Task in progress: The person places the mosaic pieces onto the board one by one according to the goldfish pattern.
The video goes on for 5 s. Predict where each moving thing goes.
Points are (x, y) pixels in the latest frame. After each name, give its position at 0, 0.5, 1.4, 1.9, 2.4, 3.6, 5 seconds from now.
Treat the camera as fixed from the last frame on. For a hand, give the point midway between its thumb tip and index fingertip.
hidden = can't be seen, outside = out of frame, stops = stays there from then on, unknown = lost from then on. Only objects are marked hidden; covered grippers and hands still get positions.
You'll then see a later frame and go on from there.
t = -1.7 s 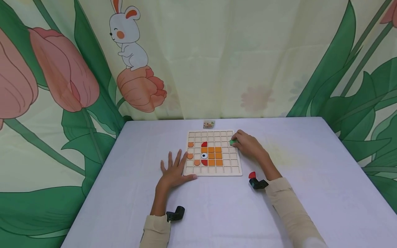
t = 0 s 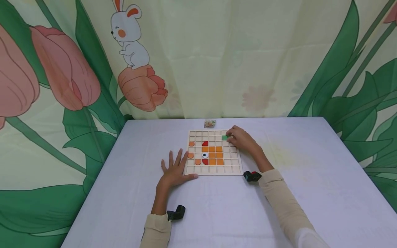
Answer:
green square tile: hidden hidden (242, 140) (240, 139) (230, 142) (225, 143) (226, 144)
right hand: (229, 138) (241, 138) (245, 141) (242, 140) (233, 143) (229, 144) (248, 146)

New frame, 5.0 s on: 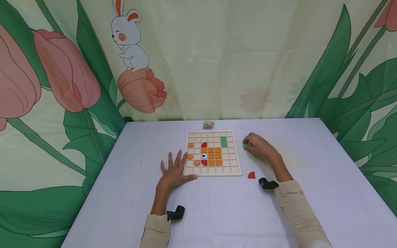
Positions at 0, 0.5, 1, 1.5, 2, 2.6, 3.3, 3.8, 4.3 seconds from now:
green square tile: (246, 145) (238, 142) (232, 143) stops
red quarter-circle tile: (252, 176) (252, 176) (252, 176) (252, 176) (252, 176) (252, 176) (251, 175) (250, 167) (250, 166)
right hand: (246, 146) (238, 144) (232, 145) (231, 145) (234, 146) (244, 158) (252, 174) (253, 170) (251, 167)

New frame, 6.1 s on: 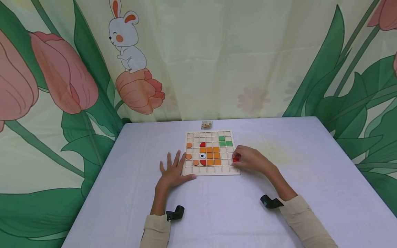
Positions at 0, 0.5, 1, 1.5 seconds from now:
red quarter-circle tile: (236, 159) (225, 159) stops
right hand: (235, 163) (224, 164) stops

